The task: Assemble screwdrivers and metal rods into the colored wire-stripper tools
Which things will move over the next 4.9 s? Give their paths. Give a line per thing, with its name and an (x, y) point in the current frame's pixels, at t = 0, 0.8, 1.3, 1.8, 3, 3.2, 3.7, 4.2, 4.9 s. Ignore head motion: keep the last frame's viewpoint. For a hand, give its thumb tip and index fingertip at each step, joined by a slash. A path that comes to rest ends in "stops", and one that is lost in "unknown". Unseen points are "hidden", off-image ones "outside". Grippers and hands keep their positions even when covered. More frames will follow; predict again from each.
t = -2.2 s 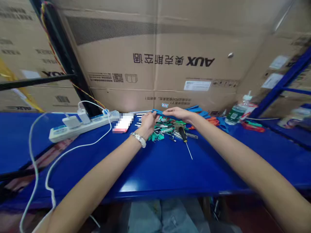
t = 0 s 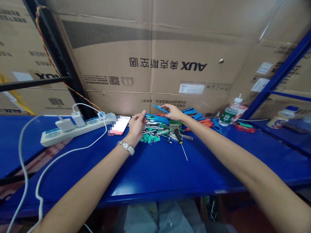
blue plastic handle shell: (163, 110) (177, 115) (184, 104) (188, 110) hidden hidden hidden hidden hidden
blue plastic handle shell: (157, 119) (175, 116) (183, 112) (185, 114) hidden hidden hidden hidden hidden
green plastic tool handle: (174, 126) (174, 126) (174, 126) (174, 126) (172, 122) (172, 117) (180, 106) (180, 111) (182, 113)
silver metal rod: hidden hidden hidden hidden hidden hidden (154, 116) (155, 113) (156, 108)
left hand: (148, 109)/(144, 115) (173, 110)/(172, 112) (176, 119)/(178, 114) (182, 116)/(184, 115) (163, 125)/(164, 123) (163, 125)/(162, 124) (163, 124)/(163, 125) (165, 115)/(164, 117) (167, 113)/(166, 115)
right hand: (164, 116)/(159, 108) (176, 121)/(171, 111) (191, 107)/(183, 103) (191, 110)/(186, 109) (173, 125)/(176, 122) (173, 119)/(174, 117) (180, 108)/(181, 106) (180, 108)/(183, 107) (181, 109)/(183, 111)

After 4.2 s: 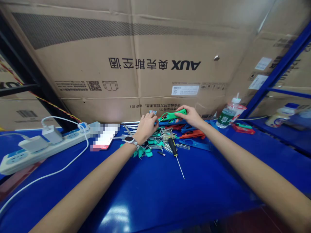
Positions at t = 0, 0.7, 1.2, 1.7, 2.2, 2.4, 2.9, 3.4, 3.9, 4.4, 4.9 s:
green plastic tool handle: (173, 116) (176, 119) (178, 119) (156, 161) (155, 168) (156, 167) (145, 166) (145, 168) stops
black and yellow screwdriver: (175, 154) (175, 154) (175, 154) (174, 151) (173, 149) (172, 147) (160, 133) (162, 141) (162, 143) stops
silver metal rod: (145, 120) (146, 115) (143, 112) (90, 193) (93, 190) (89, 193) (77, 193) (85, 185) stops
left hand: (157, 122)/(157, 123) (159, 120)/(158, 122) (155, 125)/(154, 127) (157, 165)/(157, 153) (157, 171)/(155, 161) (165, 170)/(160, 159) (156, 166)/(151, 161) (159, 168)/(154, 162) stops
right hand: (172, 114)/(177, 112) (174, 115)/(178, 116) (180, 114)/(183, 115) (161, 149)/(161, 148) (170, 151)/(174, 145) (173, 151)/(170, 140) (157, 135)/(159, 131) (156, 146)/(161, 144) (155, 149)/(161, 145) (156, 149)/(160, 146) (151, 149)/(162, 145)

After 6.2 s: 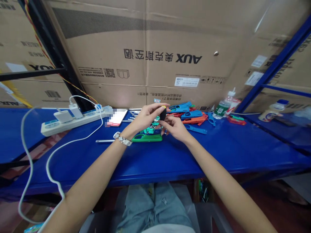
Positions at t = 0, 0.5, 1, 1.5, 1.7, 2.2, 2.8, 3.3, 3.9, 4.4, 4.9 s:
black and yellow screwdriver: (162, 119) (162, 118) (161, 119) (161, 119) (163, 118) (164, 118) (162, 118) (163, 117) (163, 117) (160, 118) (173, 115)
left hand: (166, 108)/(167, 111) (166, 109)/(166, 111) (169, 111)/(163, 112) (171, 109)/(166, 112) (169, 109)/(172, 109) (170, 109)/(170, 111) (171, 112)/(162, 109) (169, 112)/(162, 108) (164, 109)/(164, 110) (168, 112)/(159, 109) (160, 135)/(160, 134)
right hand: (157, 122)/(159, 124) (156, 123)/(156, 125) (154, 123)/(158, 123) (154, 124)/(159, 121) (157, 122)/(160, 123) (156, 122)/(158, 124) (155, 122)/(160, 120) (157, 121)/(161, 122) (157, 121)/(158, 123) (155, 123)/(159, 121) (168, 115)/(171, 121)

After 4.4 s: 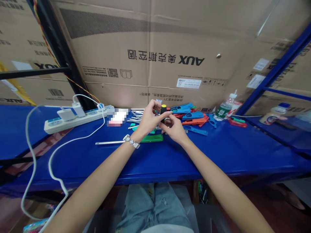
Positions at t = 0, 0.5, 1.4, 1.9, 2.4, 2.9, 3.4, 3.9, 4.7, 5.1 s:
green plastic tool handle: (150, 138) (152, 138) (153, 138) (157, 127) (160, 129) (162, 131) (162, 121) (156, 125) (159, 141) (162, 145)
black and yellow screwdriver: (163, 118) (175, 115) (175, 131) hidden hidden hidden hidden hidden hidden (173, 131)
silver metal rod: (109, 142) (111, 141) (110, 143) (112, 141) (159, 179) (164, 180) (127, 133) (127, 99) (148, 102) (149, 106)
left hand: (170, 112)/(162, 109) (162, 135)/(162, 134) (163, 135)/(161, 136) (163, 119)/(162, 121) (159, 110)/(157, 114) (150, 117)/(147, 123) (152, 131)/(155, 122) (147, 110)/(149, 113) (160, 114)/(162, 119) (157, 108)/(158, 115)
right hand: (157, 123)/(161, 121) (171, 116)/(174, 121) (169, 127)/(175, 127) (161, 121)/(158, 122) (162, 108)/(160, 115) (162, 110)/(163, 117) (171, 108)/(172, 116) (155, 121)/(154, 131) (151, 119)/(150, 121) (153, 117)/(151, 124)

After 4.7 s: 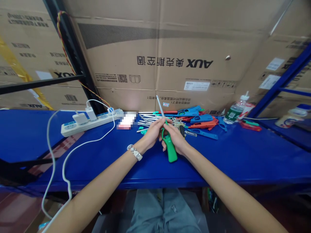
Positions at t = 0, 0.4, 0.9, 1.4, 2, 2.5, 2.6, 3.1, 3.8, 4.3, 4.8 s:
green plastic tool handle: (170, 145) (173, 150) (173, 155) (174, 154) (178, 152) (173, 144) (170, 140) (171, 137) (163, 126) (163, 115) (164, 118)
silver metal rod: (160, 106) (159, 110) (160, 113) (160, 116) (165, 113) (162, 110) (161, 106) (161, 103) hidden hidden hidden
left hand: (170, 118)/(171, 123) (166, 112)/(167, 119) (157, 98)/(159, 106) (154, 98)/(158, 106) (155, 109)/(156, 112) (159, 124)/(160, 122) (164, 127)/(163, 120) (168, 127)/(162, 119) (162, 116)/(165, 117) (160, 115)/(162, 119) (158, 116)/(163, 115)
right hand: (161, 123)/(158, 125) (163, 120)/(160, 128) (161, 123)/(163, 132) (161, 123)/(163, 132) (164, 121)/(167, 130) (162, 117)/(163, 124) (160, 115)/(162, 121) (162, 113)/(160, 114) (158, 124)/(158, 119) (166, 112)/(164, 114) (162, 118)/(161, 117)

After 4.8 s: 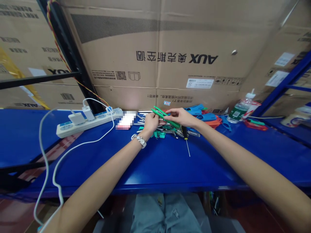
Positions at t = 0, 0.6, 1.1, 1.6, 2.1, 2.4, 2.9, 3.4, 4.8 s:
green plastic tool handle: (165, 117) (165, 119) (162, 124) (164, 124) (175, 117) (189, 104) (192, 101) (193, 105) (194, 112)
green plastic shell half: hidden (164, 113) (167, 111) (169, 108) (176, 108) (192, 102) (194, 101) (194, 105) (195, 111)
left hand: (159, 115)/(164, 114) (159, 117)/(163, 119) (157, 115)/(162, 118) (156, 117)/(158, 122) (165, 111)/(168, 118) (183, 105)/(185, 112) (179, 116)/(180, 114) (183, 111)/(185, 112) (158, 125)/(160, 122)
right hand: (164, 117)/(162, 116) (168, 116)/(164, 115) (167, 113)/(163, 112) (170, 110)/(166, 110) (174, 112)/(168, 109) (187, 114)/(182, 105) (196, 105)/(192, 102) (199, 110)/(194, 108) (171, 124)/(172, 124)

